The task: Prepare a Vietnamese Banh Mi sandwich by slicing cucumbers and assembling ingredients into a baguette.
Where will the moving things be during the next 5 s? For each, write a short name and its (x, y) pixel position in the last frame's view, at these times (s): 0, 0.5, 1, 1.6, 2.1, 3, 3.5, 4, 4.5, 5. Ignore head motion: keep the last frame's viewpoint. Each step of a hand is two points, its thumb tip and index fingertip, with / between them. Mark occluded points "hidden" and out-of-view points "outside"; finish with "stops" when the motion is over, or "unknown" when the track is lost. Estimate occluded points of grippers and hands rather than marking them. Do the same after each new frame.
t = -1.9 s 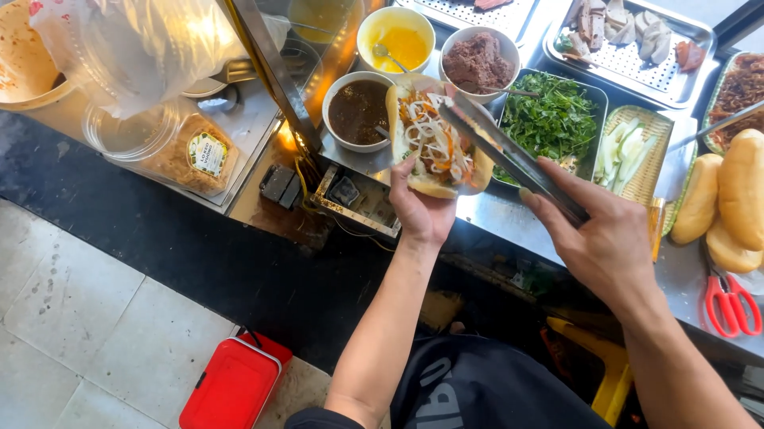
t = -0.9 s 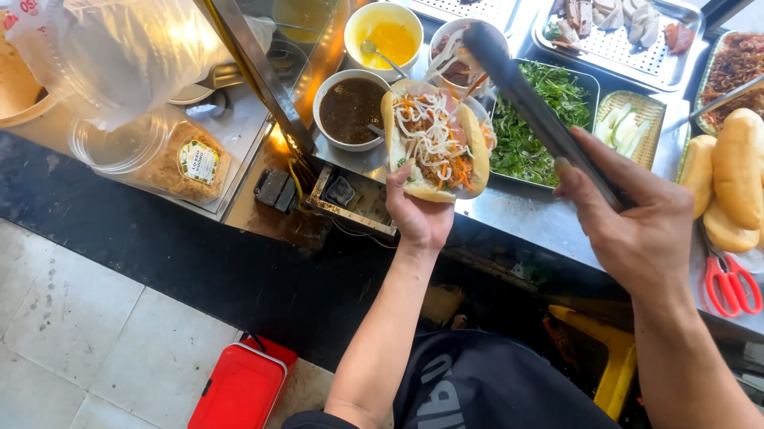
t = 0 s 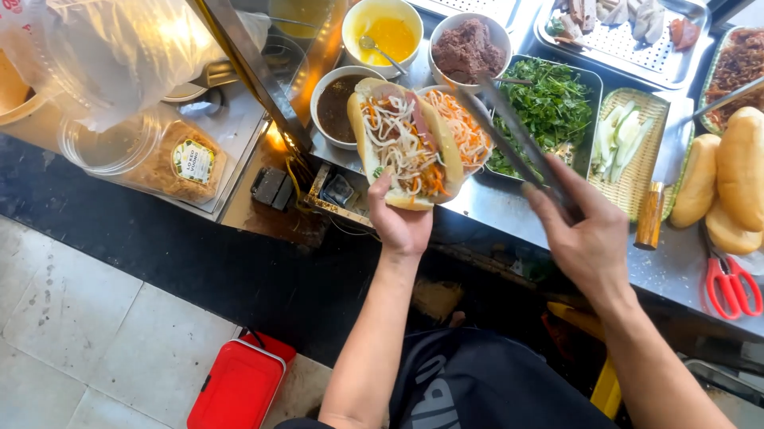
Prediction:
filled baguette sandwich: (403, 144) (331, 184) (308, 183) (320, 119) (325, 136) (324, 190) (325, 199) (106, 264) (35, 283) (16, 258)
metal tongs: (516, 145) (534, 151) (534, 151) (534, 151) (534, 151) (534, 151) (548, 136) (364, 135) (46, 132) (6, 161)
sauce ladle with brown handle: (387, 131) (387, 131) (378, 77) (424, 65) (427, 67) (385, 123) (373, 124) stops
left hand: (384, 176)/(393, 138) (327, 224)/(326, 183) (290, 231)/(305, 181) (303, 160)/(318, 113) (301, 198)/(322, 133) (296, 236)/(313, 187) (293, 254)/(303, 196) (89, 328)/(104, 260) (22, 341)/(40, 276) (9, 313)/(30, 250)
right hand: (525, 200)/(543, 161) (448, 179)/(461, 139) (408, 79)/(411, 68) (538, 61)/(526, 71) (562, 101)/(540, 102) (411, 155)/(411, 139) (558, 165)/(587, 160) unknown

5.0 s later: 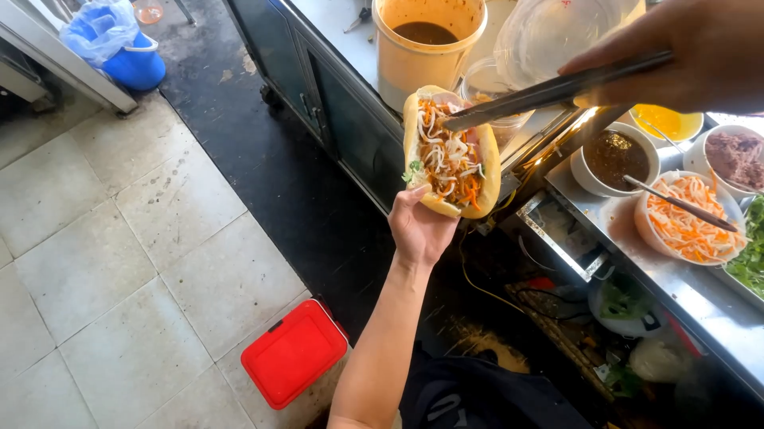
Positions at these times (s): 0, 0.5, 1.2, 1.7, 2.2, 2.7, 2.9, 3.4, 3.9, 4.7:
filled baguette sandwich: (450, 151) (440, 148) (456, 152) (539, 190) (751, 348) outside outside outside outside outside
metal tongs: (555, 91) (574, 70) (566, 110) (683, 224) outside outside outside outside outside outside
left hand: (420, 188)/(440, 150) (406, 178)/(429, 141) (419, 182)/(444, 148) (498, 221)/(525, 184) (715, 324)/(757, 316) outside outside outside outside outside
right hand: (609, 101)/(576, 75) (603, 90)/(587, 62) (610, 136)/(588, 101) (684, 271)/(683, 222) outside outside outside outside outside outside

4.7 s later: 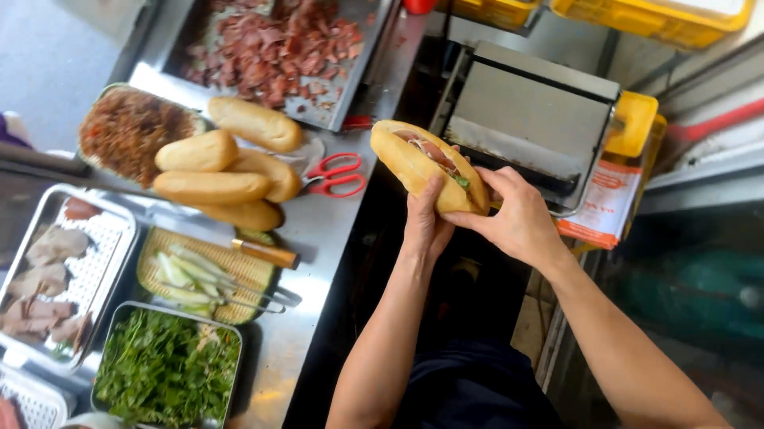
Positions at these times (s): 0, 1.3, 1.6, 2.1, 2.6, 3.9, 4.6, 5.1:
filled baguette sandwich: (430, 168) (544, 58) (521, 97) hidden hidden hidden hidden hidden
metal tongs: (242, 290) (242, 290) (242, 290) (242, 290) (242, 290) (242, 290) (189, 375) (254, 75)
sandwich press lid with handle: (525, 125) outside (558, 34) (508, 133) stops
left hand: (433, 177)/(437, 146) outside (499, 64)/(504, 57) (499, 150)/(486, 131) (472, 156)/(452, 123) (384, 334)/(347, 325) outside (309, 422)/(291, 404)
right hand: (449, 221)/(469, 170) (541, 58)/(549, 61) (535, 95)/(534, 102) (516, 145)/(509, 148) (439, 91)/(426, 87) outside (233, 380)/(229, 346) (278, 101)/(276, 63)

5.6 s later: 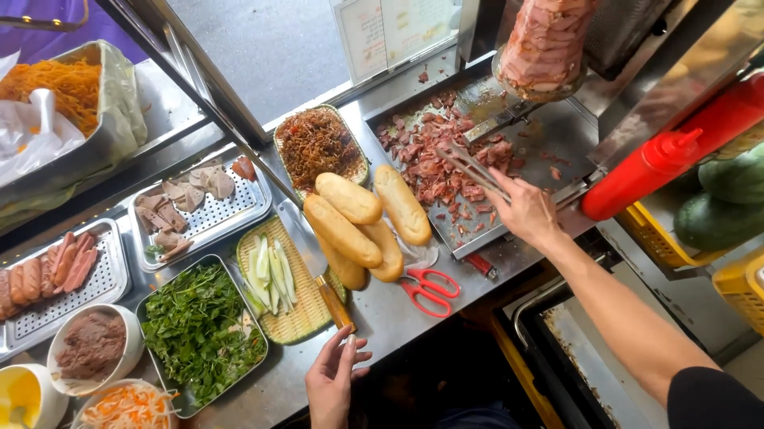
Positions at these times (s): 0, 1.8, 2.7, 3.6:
left hand: (350, 343)/(348, 325) outside/(275, 406) outside outside
right hand: (489, 194)/(492, 167) (438, 209)/(444, 204) outside outside

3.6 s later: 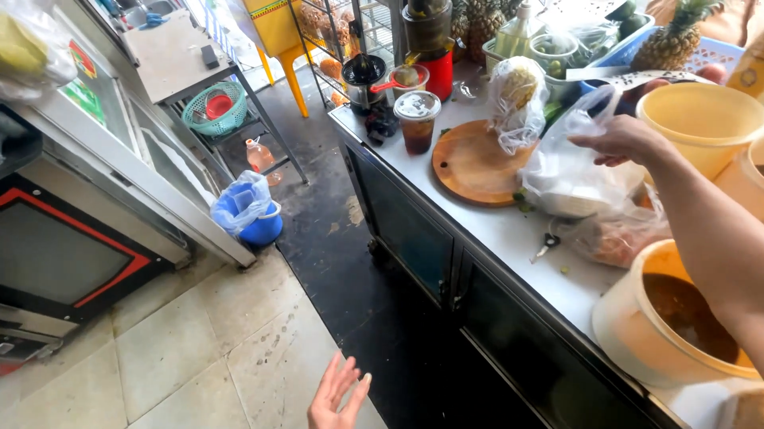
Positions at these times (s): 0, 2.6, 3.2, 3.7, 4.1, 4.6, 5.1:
white plastic bag with contents: (579, 167) hidden outside hidden hidden hidden hidden
left hand: (362, 383)/(342, 356) (228, 20)/(237, 22) (267, 23)/(281, 27) outside outside outside (175, 21)/(175, 38)
right hand: (573, 140)/(599, 145) outside outside outside outside outside (255, 17)/(256, 23)

